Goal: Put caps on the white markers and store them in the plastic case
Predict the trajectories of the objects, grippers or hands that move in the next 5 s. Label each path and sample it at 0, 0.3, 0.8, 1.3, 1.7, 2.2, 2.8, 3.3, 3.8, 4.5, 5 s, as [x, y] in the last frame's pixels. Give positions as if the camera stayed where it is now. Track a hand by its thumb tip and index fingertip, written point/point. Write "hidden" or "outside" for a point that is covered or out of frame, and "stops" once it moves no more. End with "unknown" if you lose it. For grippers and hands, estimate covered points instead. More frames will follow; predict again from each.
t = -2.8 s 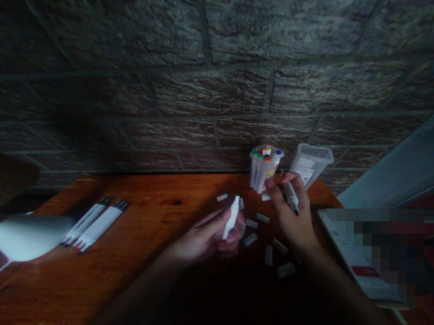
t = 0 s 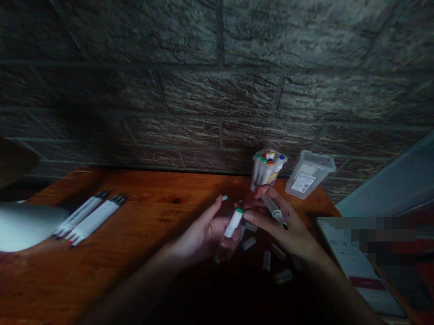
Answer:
white marker with mint-green ends: [229, 232] [205, 221] [201, 216] [203, 211] [211, 216] [235, 227] [238, 230] [242, 236] [240, 241] [211, 229] [187, 229]
uncapped white marker: [273, 208] [281, 205] [267, 209] [261, 208] [269, 206] [282, 205] [284, 207] [282, 200] [269, 206] [283, 196] [277, 213]
white cap with mint-green end: [237, 217] [204, 202] [190, 194] [185, 199] [194, 204] hidden hidden hidden hidden hidden hidden
white cap with mint-green end: hidden hidden [253, 221] [246, 217] [255, 215] [264, 212] [264, 213] [273, 220] [268, 232] [235, 223] [234, 220]
left hand: [223, 197]/[235, 240] [205, 187]/[200, 219] [180, 184]/[190, 209] [175, 186]/[188, 210] [192, 189]/[203, 203] [247, 224]/[247, 232] [243, 217]/[245, 223] [248, 230]/[246, 236] [251, 238]/[251, 239] [217, 226]/[221, 222] [236, 242]/[240, 240]
right hand: [247, 217]/[256, 201] [259, 191]/[262, 197] [250, 198]/[258, 192] [244, 199]/[255, 191] [251, 198]/[261, 189] [265, 195]/[273, 194] [261, 197]/[267, 201] [267, 188]/[264, 200] [257, 196]/[258, 205] [273, 188]/[272, 207] [264, 208]/[263, 223]

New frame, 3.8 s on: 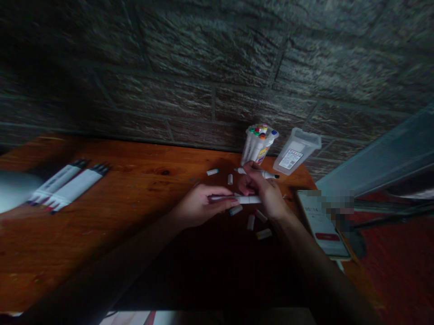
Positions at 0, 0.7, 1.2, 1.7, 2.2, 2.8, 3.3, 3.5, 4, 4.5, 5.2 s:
white marker with mint-green ends: [229, 200] [202, 195] [212, 192] stops
uncapped white marker: [258, 172] [271, 165] [265, 180] [279, 188] [278, 193] [273, 198] [296, 168] [281, 169] [271, 197] [266, 200] [266, 200]
white marker with bright green ends: hidden hidden hidden hidden hidden hidden hidden hidden hidden [262, 135] [275, 97]
white cap with mint-green end: [254, 200] [225, 194] stops
white marker cap: [219, 211] [219, 211] [223, 205] [227, 192] [226, 191] [226, 193] [224, 190] [219, 203] [213, 209] stops
left hand: [239, 204]/[239, 206] [207, 196]/[211, 193] [225, 209]/[228, 208] [227, 200]/[234, 194] [227, 198]/[235, 195] [227, 200]/[236, 196] [224, 196]/[231, 194] [221, 209]/[228, 206] [214, 216]/[218, 209] [216, 201]/[219, 201] [202, 170]/[204, 161]
right hand: [247, 166]/[247, 176] [263, 159]/[260, 178] [253, 177]/[251, 191] [252, 194]/[252, 186] [255, 190]/[253, 180] [244, 201]/[245, 192] [273, 172]/[274, 168] [264, 176]/[263, 179] [261, 199]/[267, 208] [264, 129]/[256, 131] [296, 65]/[287, 62]

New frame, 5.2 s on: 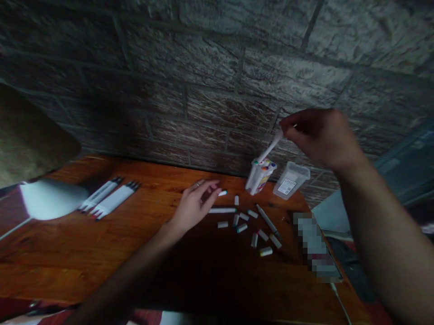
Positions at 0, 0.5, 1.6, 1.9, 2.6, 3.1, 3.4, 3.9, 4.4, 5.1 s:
white marker with bright green ends: [272, 146] [235, 205] [215, 213] [210, 202] [174, 176] [208, 193] [226, 213] [272, 198] [275, 211] [283, 208]
white marker cap: [223, 224] [223, 224] [223, 224] [223, 224] [223, 224] [223, 224] [226, 222] [231, 218] [236, 214] [235, 213]
white cap with bright green end: [280, 135] [245, 201] [253, 195] [235, 205] [237, 215] [238, 222] [252, 220] [273, 215] [271, 221] [276, 218]
white cap with bright green end: [262, 158] hidden [210, 236] [216, 220] [208, 239] hidden hidden hidden hidden hidden
left hand: [219, 191]/[220, 184] [240, 212]/[244, 209] [221, 191]/[222, 210] [205, 179]/[213, 187] [175, 165]/[181, 178] [205, 176]/[216, 186] [228, 196]/[241, 209] [229, 227]/[231, 227] [237, 220]/[240, 218] [237, 218]/[238, 216]
right hand: [284, 131]/[279, 128] [234, 193]/[243, 214] [250, 196]/[250, 195] [236, 202]/[229, 208] [204, 236]/[210, 246] [233, 206]/[221, 217] [227, 218]/[225, 224] [265, 199]/[260, 205] [253, 213]/[250, 213] [260, 207]/[259, 204]

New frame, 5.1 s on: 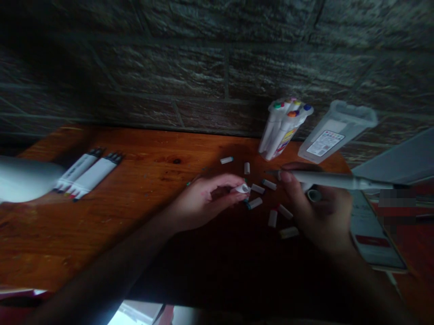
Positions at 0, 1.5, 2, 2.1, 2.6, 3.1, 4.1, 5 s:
white marker with bright green ends: [329, 180] [290, 170] [255, 191] [244, 202] [214, 166] [229, 175] [223, 154] [247, 191]
white marker cap: [242, 189] [233, 214] stops
white cap with bright green end: [313, 195] [300, 187] [268, 203] [261, 212] [269, 206] [263, 207] [266, 197] [290, 176]
white cap with bright green end: hidden hidden hidden hidden [252, 205] [248, 203] [233, 184] hidden
left hand: [246, 196]/[248, 192] [234, 215]/[234, 204] [239, 180]/[243, 180] [241, 184]/[248, 184] [213, 147]/[219, 151] [227, 163]/[234, 162] [236, 174]/[241, 156] [247, 192]/[247, 199]
right hand: [284, 179]/[282, 174] [272, 178]/[271, 185] [235, 210]/[236, 203] [228, 225]/[229, 214] [248, 208]/[247, 216] [240, 205]/[234, 218] [249, 196]/[245, 196] [290, 168]/[275, 174]

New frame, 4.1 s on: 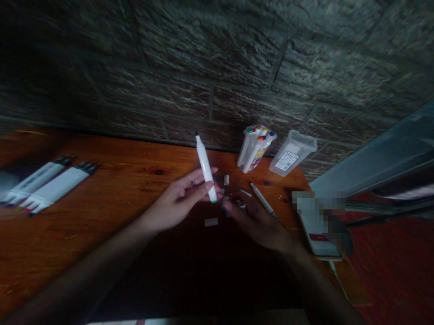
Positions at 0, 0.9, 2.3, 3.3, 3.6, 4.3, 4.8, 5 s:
white marker with bright green ends: [205, 169] [224, 200] [230, 205] [227, 212] [216, 187] [181, 174] [173, 183] [173, 183]
white marker with dark green ends: hidden hidden hidden hidden hidden [248, 142] [241, 142] [235, 171]
white cap with bright green end: [240, 205] [259, 188] [253, 205] [245, 211] [236, 182] [195, 172] [196, 175] [197, 177]
white cap with bright green end: [212, 194] hidden hidden hidden hidden hidden [152, 187] [152, 187]
white cap with dark green end: hidden hidden hidden hidden hidden hidden [269, 113] [253, 150]
left hand: [215, 186]/[220, 171] [224, 202]/[225, 208] [226, 215]/[233, 202] [229, 217]/[233, 210] [208, 195]/[220, 184] [174, 176]/[179, 175] [203, 165]/[209, 149] [236, 188]/[238, 194]
right hand: [226, 205]/[223, 205] [258, 181]/[248, 186] [253, 184]/[246, 211] [248, 192]/[243, 216] [270, 151]/[268, 150] [252, 132]/[253, 132] [280, 114]/[276, 97] [248, 150]/[245, 150]

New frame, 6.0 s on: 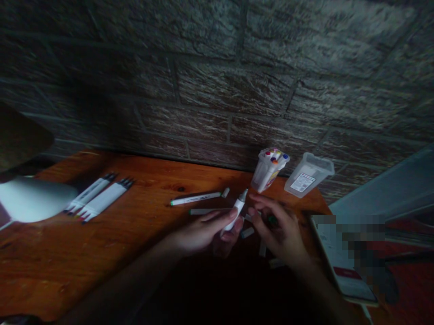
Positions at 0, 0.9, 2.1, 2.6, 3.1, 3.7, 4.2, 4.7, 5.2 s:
uncapped white marker: [276, 220] [276, 220] [276, 220] [276, 220] [276, 220] [276, 220] [276, 220] [276, 220] [278, 209]
white marker with dark green ends: [233, 216] [304, 196] [310, 213] [286, 224] [291, 196] [251, 234] [250, 249] [250, 263] [250, 276]
white marker cap: hidden hidden [236, 209] [237, 212] [228, 233] stops
white cap with dark green end: hidden [333, 192] [352, 222] [323, 233] [316, 187] [239, 205] [223, 226] [204, 248] [206, 251]
left hand: [237, 211]/[236, 232] [238, 248]/[237, 240] [235, 216]/[240, 210] [236, 219]/[242, 212] [232, 236]/[236, 236] [233, 226]/[242, 193] outside [210, 262]/[216, 254] [213, 259]/[219, 253]
right hand: [252, 216]/[247, 199] [274, 193]/[274, 196] [270, 204]/[272, 201] [252, 217]/[251, 210] [272, 195]/[270, 209] [245, 254]/[248, 257] outside unknown

